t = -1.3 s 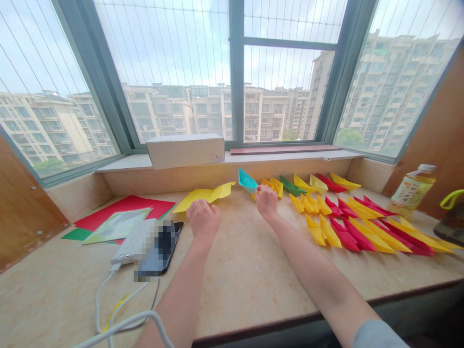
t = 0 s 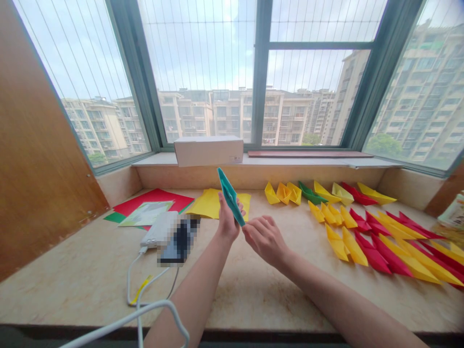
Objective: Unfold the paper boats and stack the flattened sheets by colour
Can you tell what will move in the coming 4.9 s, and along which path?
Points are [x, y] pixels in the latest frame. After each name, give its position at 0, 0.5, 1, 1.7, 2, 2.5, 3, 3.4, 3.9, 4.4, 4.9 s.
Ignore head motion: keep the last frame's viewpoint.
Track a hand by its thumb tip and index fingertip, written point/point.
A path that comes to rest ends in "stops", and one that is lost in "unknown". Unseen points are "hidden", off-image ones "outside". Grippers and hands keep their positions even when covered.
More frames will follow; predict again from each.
teal paper boat: [231, 196] [230, 192] [239, 196] [244, 202] [256, 209] [256, 206] [244, 202] [250, 200] [259, 200] [258, 195] [256, 191]
left hand: [218, 192]/[234, 201] [225, 189]/[233, 203] [227, 192]/[243, 195] [240, 202]/[243, 209] [255, 207]/[258, 214] [256, 203]/[257, 217] [239, 194]/[254, 205] [246, 201]/[249, 204] [255, 206]/[256, 203] [239, 214]/[240, 218] [235, 210]/[236, 216]
right hand: [247, 230]/[244, 233] [246, 234]/[238, 232] [248, 227]/[245, 222] [259, 215]/[258, 206] [266, 206]/[260, 208] [260, 215]/[252, 206] [245, 235]/[246, 213] [252, 228]/[250, 209] [256, 223]/[259, 219] [262, 206]/[263, 207] [261, 201]/[259, 199]

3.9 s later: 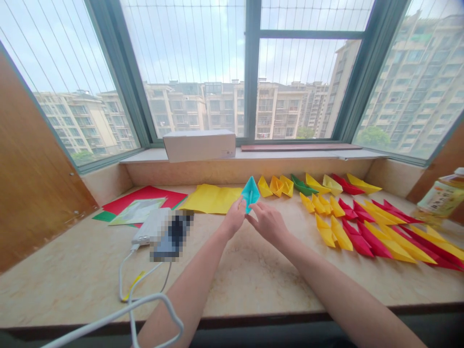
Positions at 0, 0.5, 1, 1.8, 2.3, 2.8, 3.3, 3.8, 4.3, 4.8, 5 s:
creased yellow paper sheet: [213, 199] [213, 199] [213, 199] [208, 200] [213, 171] [259, 179] [324, 269] [264, 217] [269, 225] [264, 242] [265, 243]
left hand: [246, 200]/[248, 197] [232, 208]/[233, 212] [228, 205]/[228, 210] [223, 212]/[224, 213] [219, 197]/[215, 181] [238, 190]/[239, 192] [259, 214]/[261, 204] [240, 204]/[241, 203] [240, 211]/[245, 211] [223, 206]/[242, 220] [223, 206]/[242, 218]
right hand: [248, 216]/[250, 212] [254, 200]/[256, 200] [253, 195]/[251, 193] [237, 208]/[234, 201] [230, 179]/[227, 173] [310, 206]/[301, 195] [321, 218]/[305, 217] [278, 210]/[271, 205] [283, 217]/[273, 208] [281, 226]/[274, 219] [286, 220]/[276, 220]

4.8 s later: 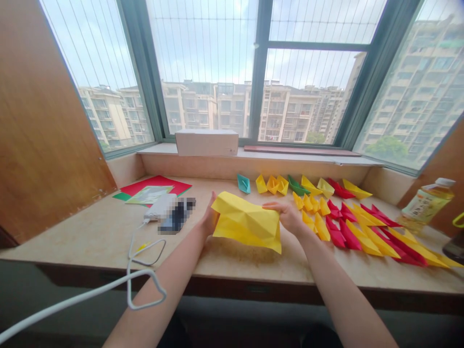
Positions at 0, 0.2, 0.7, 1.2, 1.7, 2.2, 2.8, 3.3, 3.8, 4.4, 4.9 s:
creased yellow paper sheet: [247, 220] [247, 220] [254, 218] [250, 212] [252, 209] [251, 207] [252, 208] [254, 206] [254, 204] [255, 195] [247, 214]
left hand: [220, 194]/[236, 208] [220, 194]/[235, 206] [231, 204]/[238, 201] [234, 204]/[234, 197] [234, 203]/[234, 197] [236, 204]/[235, 197] [236, 205]/[236, 198] [241, 208]/[242, 201] [244, 208]/[245, 204] [243, 208]/[244, 199] [234, 199]/[244, 204]
right hand: [267, 215]/[262, 209] [272, 211]/[263, 210] [273, 210]/[268, 205] [279, 199]/[280, 186] [271, 203]/[274, 196] [272, 201]/[270, 195] [270, 203]/[273, 197] [267, 206]/[279, 193] [269, 204]/[281, 192] [259, 207]/[257, 199] [259, 218]/[252, 210]

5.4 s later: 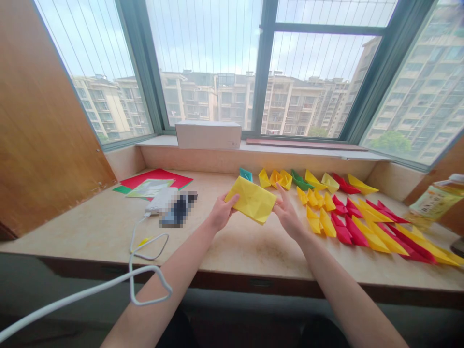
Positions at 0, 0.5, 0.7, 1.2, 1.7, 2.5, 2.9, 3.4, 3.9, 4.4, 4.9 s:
left hand: [241, 196]/[242, 193] [238, 195]/[250, 195] [239, 198]/[252, 200] [246, 200]/[252, 201] [249, 204]/[256, 204] [254, 211]/[259, 211] [253, 207]/[254, 212] [242, 196]/[248, 203] [238, 194]/[244, 211] [241, 197]/[243, 215] [239, 197]/[246, 216]
right hand: [270, 205]/[277, 183] [271, 201]/[277, 185] [269, 204]/[274, 186] [266, 203]/[264, 196] [268, 203]/[266, 190] [270, 199]/[263, 202] [274, 197]/[264, 211] [274, 197]/[268, 211] stops

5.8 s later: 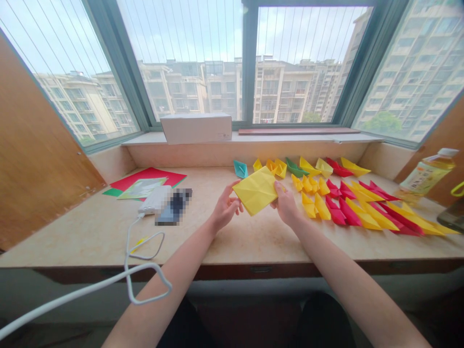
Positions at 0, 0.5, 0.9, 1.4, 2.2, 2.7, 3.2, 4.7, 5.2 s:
creased yellow paper sheet: [256, 190] [255, 193] [245, 182] [242, 179] [245, 182] [239, 181] [240, 181] [253, 200] [252, 206]
left hand: [241, 201]/[239, 182] [244, 196]/[240, 191] [238, 190]/[238, 197] [237, 189]/[239, 190] [247, 197]/[245, 197] [239, 194]/[239, 199] [249, 202]/[247, 214] [226, 183]/[235, 187] [235, 192]/[235, 190]
right hand: [275, 182]/[270, 187] [281, 180]/[272, 177] [271, 187]/[278, 171] [259, 198]/[276, 172] [265, 191]/[268, 172] [258, 204]/[251, 195] [258, 194]/[260, 188] [268, 192]/[268, 178] [265, 194]/[267, 188]

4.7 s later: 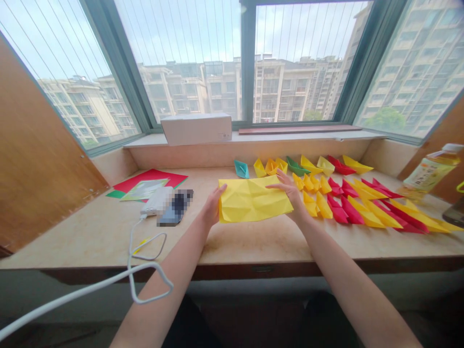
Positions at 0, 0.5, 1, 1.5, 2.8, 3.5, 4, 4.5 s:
creased yellow paper sheet: [254, 199] [253, 206] [249, 213] [250, 218] stops
left hand: [226, 183]/[236, 187] [235, 192]/[236, 190] [236, 202]/[237, 200] [239, 210]/[252, 205] [250, 218]/[254, 212] [250, 217]/[255, 208] [251, 217]/[257, 211] [252, 216]/[258, 216]
right hand: [268, 191]/[269, 177] [265, 193]/[267, 187] [262, 203]/[256, 201] [260, 212]/[248, 211] [256, 215]/[250, 217] [256, 224]/[247, 211] [262, 226]/[256, 215] [263, 225]/[257, 219]

